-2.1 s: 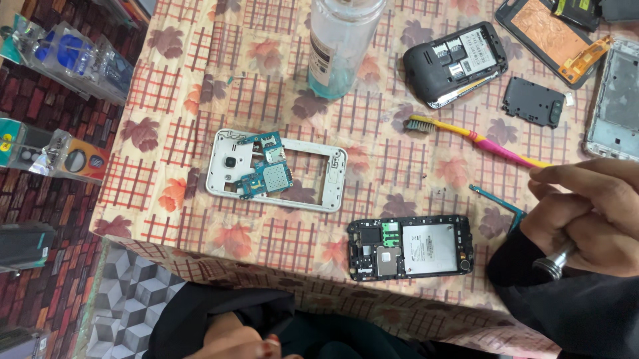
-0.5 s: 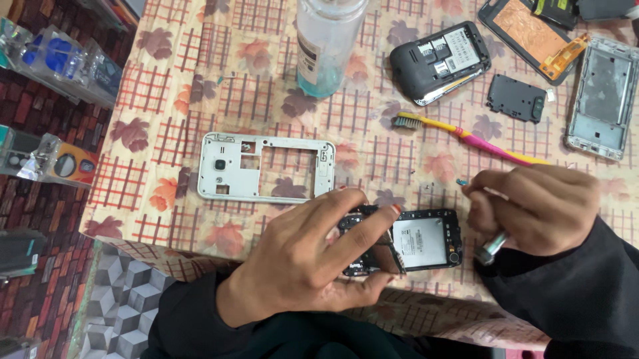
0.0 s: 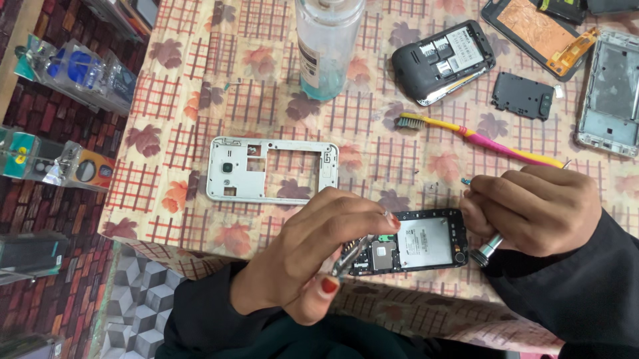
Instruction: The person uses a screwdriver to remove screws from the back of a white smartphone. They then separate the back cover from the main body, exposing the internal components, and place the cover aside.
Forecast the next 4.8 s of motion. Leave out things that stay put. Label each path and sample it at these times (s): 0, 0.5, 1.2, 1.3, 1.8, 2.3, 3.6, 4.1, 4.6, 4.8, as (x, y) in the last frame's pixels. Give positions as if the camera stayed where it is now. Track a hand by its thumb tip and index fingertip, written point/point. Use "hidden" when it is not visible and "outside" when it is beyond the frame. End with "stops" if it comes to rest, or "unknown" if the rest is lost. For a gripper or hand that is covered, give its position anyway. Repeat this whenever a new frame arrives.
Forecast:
blue main circuit board: (351, 256) (368, 266) (378, 251) (379, 251) (383, 253) (387, 252) (371, 248) (381, 243) (377, 230) (374, 231)
blue L-shaped circuit board: (466, 182) (466, 182) (466, 182) (466, 182) (466, 182) (466, 182) (466, 182) (466, 182) (466, 182) (511, 189)
metal screwdriver: (491, 245) (487, 243) (486, 243) (484, 242) (480, 246) (480, 244) (440, 275) (514, 217) (561, 216) (523, 211)
black phone chassis with silver plate: (404, 241) (404, 241) (405, 240) (403, 240) (403, 241) (405, 244) (394, 240) (401, 243) (404, 228) (403, 230)
left hand: (329, 273)/(377, 220) (350, 279)/(382, 223) (378, 284)/(384, 217) (377, 285)/(386, 216) (384, 285)/(390, 216) (392, 293)/(397, 216) (350, 264)/(337, 206) (369, 279)/(368, 244) (361, 265)/(370, 233) (359, 264)/(372, 234)
right hand: (463, 191)/(483, 195) (463, 191)/(483, 194) (460, 194)/(481, 195) (458, 193)/(478, 196) (456, 197)/(475, 198) (453, 201)/(470, 199) (406, 253)/(389, 227) (480, 178)/(485, 162) (519, 242)/(515, 206) (493, 249)/(498, 188)

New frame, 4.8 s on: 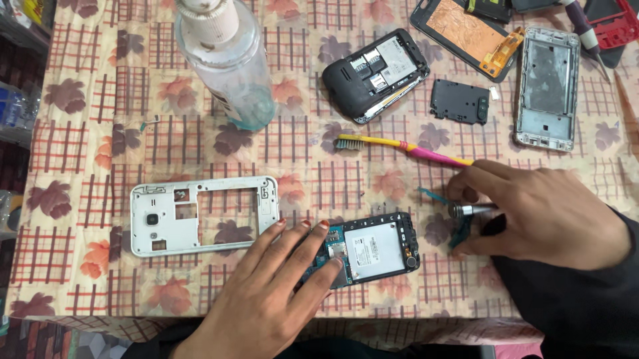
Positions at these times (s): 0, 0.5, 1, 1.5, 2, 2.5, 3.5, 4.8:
blue main circuit board: (332, 255) (340, 257) (344, 260) (346, 267) (342, 269) (344, 268) (342, 258) (325, 256)
blue L-shaped circuit board: (451, 207) (421, 211) (405, 226) (400, 228) (400, 228) (398, 226) (403, 215) (410, 211)
metal screwdriver: (477, 209) (460, 221) (451, 222) (438, 229) (438, 227) (439, 228) (438, 232) (428, 232)
left hand: (320, 294)/(329, 261) (355, 306)/(337, 266) (358, 299)/(339, 259) (359, 303)/(343, 246) (358, 304)/(338, 234) (361, 303)/(340, 233) (362, 294)/(355, 234) (417, 323)/(405, 261)
right hand: (453, 251)/(453, 188) (450, 241)/(416, 192) (431, 257)/(402, 217) (432, 273)/(398, 224) (430, 273)/(394, 222) (430, 270)/(399, 222) (432, 259)/(409, 227) (426, 258)/(401, 224)

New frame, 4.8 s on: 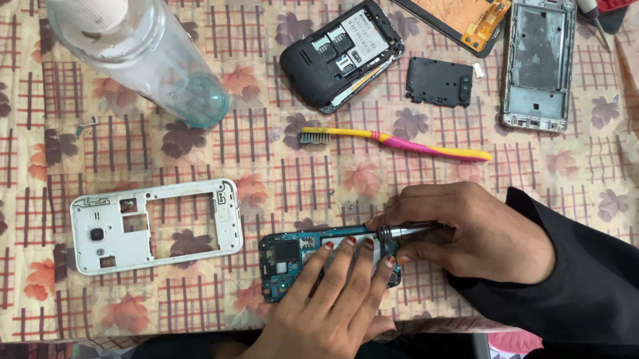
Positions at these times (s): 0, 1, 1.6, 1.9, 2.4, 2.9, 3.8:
metal screwdriver: (407, 231) (406, 231) (404, 230) (408, 231) (407, 231) (405, 229) (386, 227)
left hand: (396, 328)/(383, 262) (362, 308)/(376, 262) (357, 311)/(374, 263) (350, 308)/(375, 272) (364, 308)/(373, 267) (372, 319)/(371, 270) (377, 317)/(370, 273)
right hand: (406, 260)/(377, 224) (405, 259)/(381, 227) (407, 257)/(382, 226) (408, 261)/(386, 227) (406, 261)/(381, 225) (405, 264)/(380, 225) (388, 267)/(373, 225)

